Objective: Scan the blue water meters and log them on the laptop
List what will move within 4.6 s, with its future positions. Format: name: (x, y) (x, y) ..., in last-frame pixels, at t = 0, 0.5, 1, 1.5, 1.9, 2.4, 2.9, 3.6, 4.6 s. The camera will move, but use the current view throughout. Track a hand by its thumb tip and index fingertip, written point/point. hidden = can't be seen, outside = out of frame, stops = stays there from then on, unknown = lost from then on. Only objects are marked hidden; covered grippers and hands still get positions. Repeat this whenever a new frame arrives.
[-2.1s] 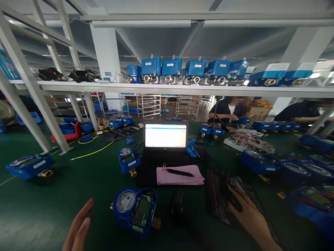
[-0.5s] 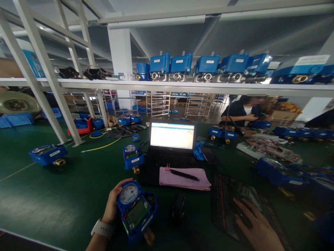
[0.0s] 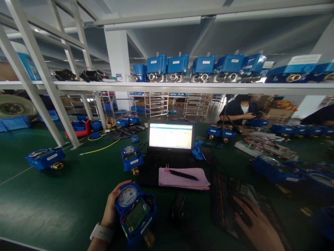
black handheld barcode scanner: (178, 209) (178, 209) (178, 209) (178, 209) (178, 209) (178, 209) (178, 209) (178, 209) outside
black computer mouse: (242, 212) (242, 213) (243, 213) (244, 213) (243, 212) (243, 213) (243, 213) (243, 213) (252, 222)
right hand: (237, 212)/(233, 198) (237, 212)/(233, 198) (237, 211)/(233, 198) (238, 211)/(235, 197) (238, 212)/(234, 197) (237, 211)/(235, 198) (238, 211)/(235, 198) (238, 210)/(234, 196) outside

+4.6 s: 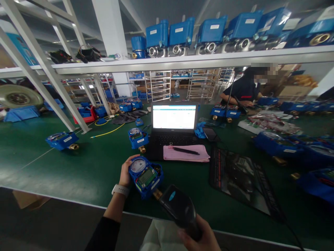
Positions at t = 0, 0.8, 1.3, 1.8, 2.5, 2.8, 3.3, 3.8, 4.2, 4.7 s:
black handheld barcode scanner: (181, 208) (184, 179) (182, 174) stops
black computer mouse: (243, 181) (243, 181) (238, 175) stops
right hand: (180, 230)/(177, 216) (193, 186)/(194, 172) (232, 175)/(236, 167) (232, 177)/(231, 168) (235, 179)/(231, 168) (234, 178)/(232, 167) stops

